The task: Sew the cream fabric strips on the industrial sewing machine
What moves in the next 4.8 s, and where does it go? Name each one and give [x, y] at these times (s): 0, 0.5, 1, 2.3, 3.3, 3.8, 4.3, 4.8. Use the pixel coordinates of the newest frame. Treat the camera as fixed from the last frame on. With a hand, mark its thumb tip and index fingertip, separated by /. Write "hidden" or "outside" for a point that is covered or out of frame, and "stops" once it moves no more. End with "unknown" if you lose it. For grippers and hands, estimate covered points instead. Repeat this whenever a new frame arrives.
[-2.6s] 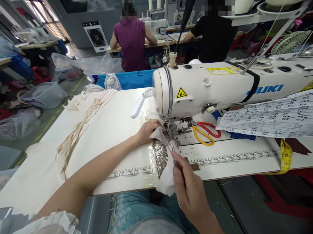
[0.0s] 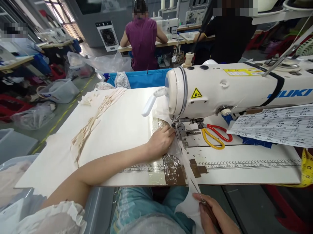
wooden-handled awl: hidden hidden hidden [189, 159] [181, 154] [179, 163] [181, 144] [181, 143]
sheer cream fabric piece: [188, 179] [191, 183] [177, 184] [176, 162] [169, 161] [168, 153] [169, 144] [169, 144]
left hand: [171, 138]/[175, 136] [167, 140]/[175, 136] [167, 139]/[175, 135] [168, 133]/[173, 133] [170, 136]/[173, 133] [171, 128]/[171, 131] [167, 127]/[167, 131] [168, 128]/[167, 131]

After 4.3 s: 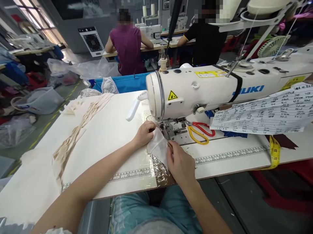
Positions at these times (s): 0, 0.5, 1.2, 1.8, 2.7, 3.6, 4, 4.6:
wooden-handled awl: [169, 144] [169, 143] [169, 143] [168, 143] [168, 141] [173, 169] [174, 169] [173, 161]
sheer cream fabric piece: [158, 146] [158, 145] [158, 145] [158, 145] [159, 145] [163, 162] [165, 165] [166, 159]
left hand: [156, 129]/[156, 133] [156, 130]/[156, 133] [156, 129]/[157, 133] [157, 130]/[158, 132] [156, 129]/[159, 132] [159, 143]/[165, 136] [159, 145]/[164, 136] [162, 146]/[164, 134]
right hand: [170, 147]/[168, 142] [171, 145]/[169, 142] [172, 145]/[169, 142] [170, 145]/[168, 140] [170, 144]/[169, 140] [177, 174]/[173, 169] [178, 174]/[173, 167] [177, 166]/[172, 160]

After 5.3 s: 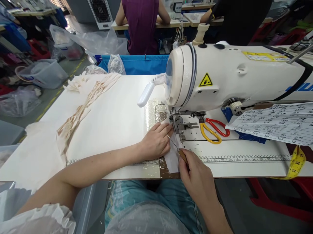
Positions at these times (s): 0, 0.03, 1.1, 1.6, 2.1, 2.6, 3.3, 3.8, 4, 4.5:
wooden-handled awl: [180, 153] [180, 153] [183, 152] [200, 156] [200, 155] [189, 160] [176, 137] [197, 144] [207, 147] outside
sheer cream fabric piece: [172, 146] [172, 146] [167, 139] [161, 124] [159, 120] [157, 117] [157, 114] [161, 109] hidden hidden
left hand: [171, 141]/[174, 131] [171, 141]/[174, 131] [170, 140]/[172, 132] [171, 143]/[173, 133] [172, 144]/[173, 134] [171, 140]/[172, 130] [168, 135]/[170, 128] [165, 130]/[169, 122] [166, 128]/[170, 121] [166, 129]/[178, 120]
right hand: [183, 158]/[179, 152] [183, 157]/[179, 151] [180, 154]/[178, 152] [192, 155]/[191, 152] [191, 155]/[195, 148] [183, 158]/[181, 150] [170, 144]/[169, 140] [172, 146]/[170, 138] [208, 157]/[205, 142] outside

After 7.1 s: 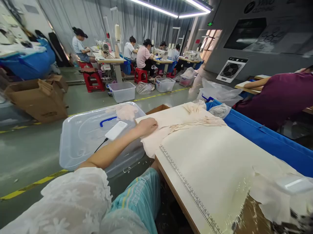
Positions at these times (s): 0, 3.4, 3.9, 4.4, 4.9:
sheer cream fabric piece: [153, 138] outside outside outside outside
left hand: [156, 126]/[156, 129] outside outside outside outside

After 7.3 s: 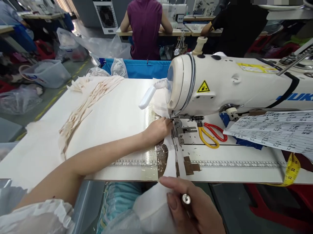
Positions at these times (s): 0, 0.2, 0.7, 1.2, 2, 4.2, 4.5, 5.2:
wooden-handled awl: hidden [183, 176] [187, 150] [178, 141] [178, 140] hidden hidden [194, 168]
sheer cream fabric piece: [169, 172] [176, 162] [173, 150] [170, 140] [170, 139] [175, 176] [175, 171] [176, 163]
left hand: [169, 125]/[168, 128] [169, 127]/[169, 128] [170, 127]/[169, 127] [171, 125]/[171, 126] [170, 123]/[166, 126] [164, 134]/[171, 130] stops

